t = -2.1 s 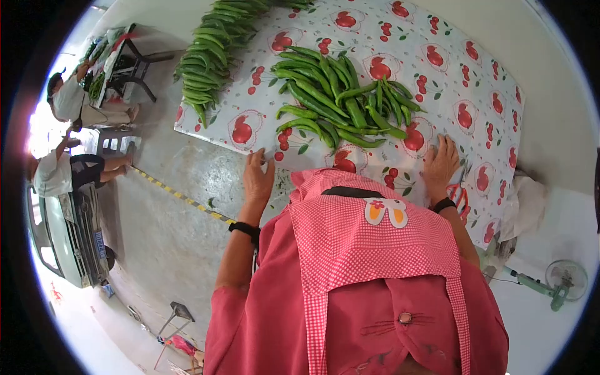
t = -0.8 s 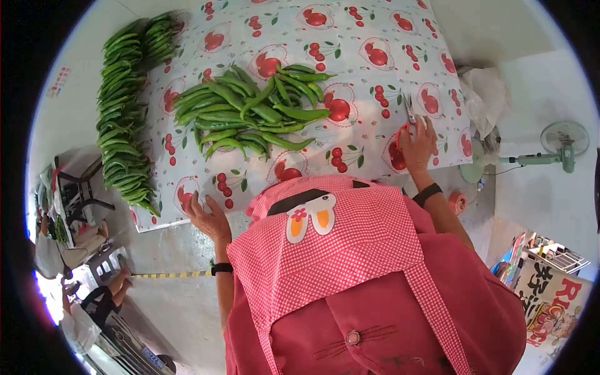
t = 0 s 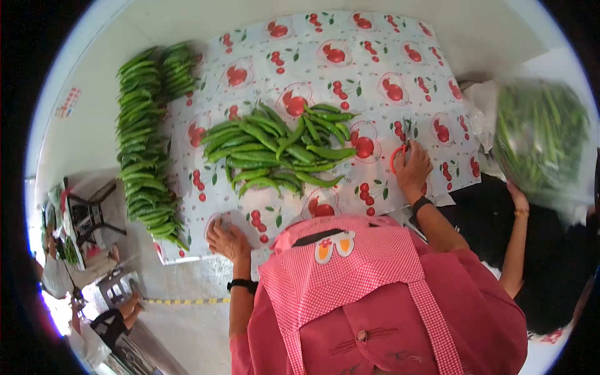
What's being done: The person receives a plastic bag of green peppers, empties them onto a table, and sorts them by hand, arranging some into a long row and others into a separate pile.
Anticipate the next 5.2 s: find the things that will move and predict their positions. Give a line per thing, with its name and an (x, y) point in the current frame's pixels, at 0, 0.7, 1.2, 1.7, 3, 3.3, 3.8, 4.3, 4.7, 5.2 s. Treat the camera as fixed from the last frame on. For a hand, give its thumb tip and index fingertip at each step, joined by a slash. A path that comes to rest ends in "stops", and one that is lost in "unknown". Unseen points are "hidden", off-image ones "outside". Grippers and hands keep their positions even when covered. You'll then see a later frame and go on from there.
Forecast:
clear plastic bag of green peppers: (541, 139) (541, 139) (541, 139) (541, 139) (541, 139) (541, 139) (397, 25) (423, 20) (415, 19) (398, 26)
right hand: (402, 154)/(414, 140) (401, 155)/(415, 141) (400, 155)/(415, 141) (402, 157)/(416, 142) (404, 157)/(418, 143) (421, 138)/(436, 125) (445, 4)/(464, 9) (359, 78)/(347, 61) (345, 76)/(343, 62) (316, 92)/(313, 76)

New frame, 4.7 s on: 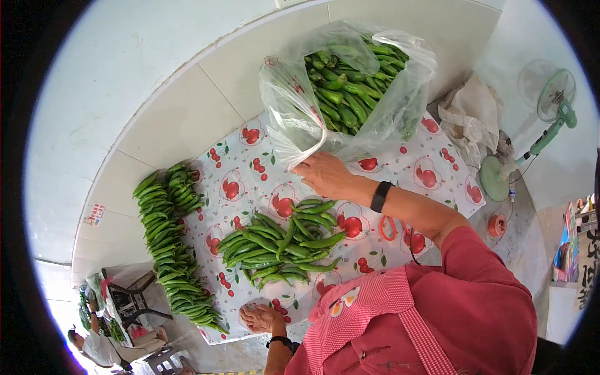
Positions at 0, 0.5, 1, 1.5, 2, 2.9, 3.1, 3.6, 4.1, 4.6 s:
long curved green pepper: (286, 238) (286, 238) (286, 238) (286, 238) (286, 238) (262, 229) (239, 205) (195, 214) stops
left hand: (257, 306)/(243, 307) (258, 307)/(243, 308) (259, 306)/(243, 306) (258, 306)/(243, 305) (258, 305)/(243, 305) (248, 299)/(233, 296) stops
right hand: (305, 181)/(298, 169) (292, 196)/(286, 182) (313, 196)/(301, 181) (332, 200)/(326, 189) (341, 206)/(335, 195) (278, 228)/(274, 224) (256, 216)/(258, 208) (208, 215)/(206, 210) (199, 209)/(196, 205) (214, 195)/(210, 191)

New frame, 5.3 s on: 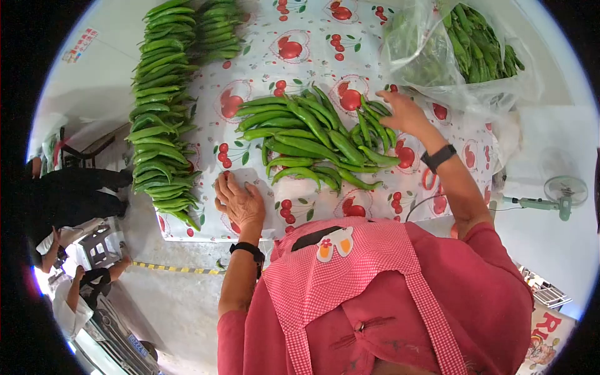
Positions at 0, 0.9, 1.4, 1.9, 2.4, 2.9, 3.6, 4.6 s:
small bunch of green peppers: (377, 111) (377, 111) (377, 111) (377, 111) (376, 113) (377, 109) (371, 105) (350, 86)
left hand: (247, 185)/(229, 173) (105, 279)/(62, 228) (131, 182)/(102, 124) (148, 232)/(109, 177) (199, 350)/(150, 333) (204, 236)/(175, 215) unknown
right hand: (384, 119)/(381, 95) (387, 128)/(381, 104) (387, 128)/(381, 105) (387, 129)/(381, 106) (388, 128)/(383, 105) (384, 127)/(387, 108) (377, 106)/(382, 99) (355, 100)/(355, 82)

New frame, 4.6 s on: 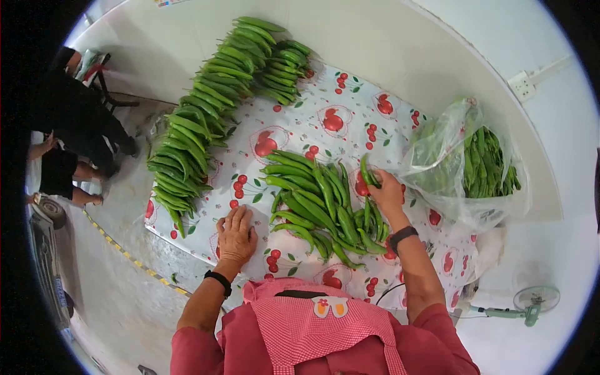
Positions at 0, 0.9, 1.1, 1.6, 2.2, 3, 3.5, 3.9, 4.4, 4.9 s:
small bunch of green peppers: (368, 173) (271, 86) (274, 85) (279, 89) stops
slim curved green pepper: (377, 218) (377, 218) (377, 218) (377, 218) (377, 218) (377, 218) (387, 199) (382, 204) (382, 197) (382, 197)
short green pepper: (385, 232) (385, 232) (385, 232) (385, 232) (385, 232) (385, 232) (385, 232) (385, 232) (381, 224) (383, 190)
right hand: (368, 187)/(375, 172) (281, 96)/(275, 81) (278, 93)/(275, 78) (294, 94)/(293, 81) (324, 100)/(323, 93) (387, 231)/(391, 220) (389, 214)/(392, 207) (393, 198)/(387, 188) (386, 227)/(384, 218) (391, 196)/(389, 186)

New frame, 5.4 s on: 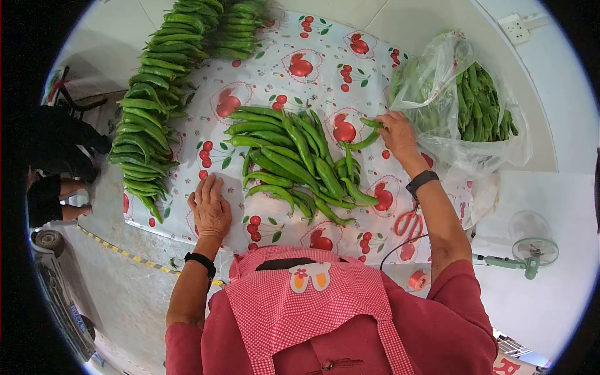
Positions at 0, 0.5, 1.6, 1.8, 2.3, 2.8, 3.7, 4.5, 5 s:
slim curved green pepper: (367, 142) (364, 149) (363, 129) (349, 107) (231, 70) (226, 32) (231, 26) hidden hidden
short green pepper: (371, 123) (371, 140) (372, 134) (358, 112) (242, 69) (235, 29) (240, 26) hidden hidden
thick light green pepper: (359, 195) (359, 195) (359, 195) (359, 195) (359, 195) (359, 195) (359, 195) (359, 195) (366, 184)
right hand: (382, 134)/(377, 124) (381, 151)/(375, 136) (371, 145)/(372, 131) (358, 126)/(362, 114) (250, 81)/(249, 67) (242, 39)/(243, 29) (246, 37)/(243, 32) (368, 148)/(367, 138) (357, 176)/(364, 154)

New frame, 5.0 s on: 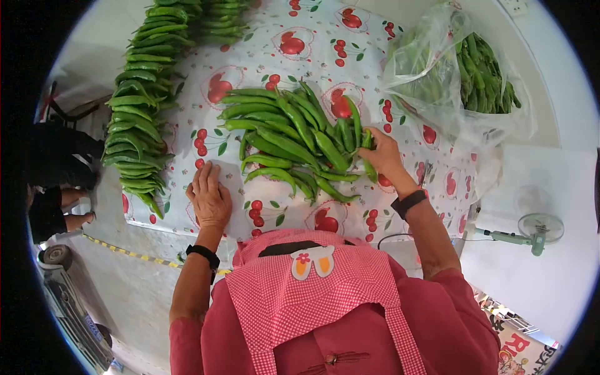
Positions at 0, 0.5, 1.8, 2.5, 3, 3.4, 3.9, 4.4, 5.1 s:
thick light green pepper: (368, 159) (374, 141) (223, 17) stops
slender green pepper: (356, 120) (356, 120) (356, 120) (356, 120) (356, 120) (356, 120) (358, 110) (353, 101) (349, 88)
stubby green pepper: (346, 135) (346, 135) (346, 135) (346, 135) (346, 135) (346, 135) (346, 135) (346, 135) (329, 108)
right hand: (358, 152)/(364, 129) (373, 161)/(385, 139) (240, 22)/(238, 13) (229, 20)/(227, 11) (283, 28)/(281, 23) (359, 105)/(361, 99) (355, 136)/(370, 110) (356, 122)/(361, 105) (326, 121)/(339, 117)

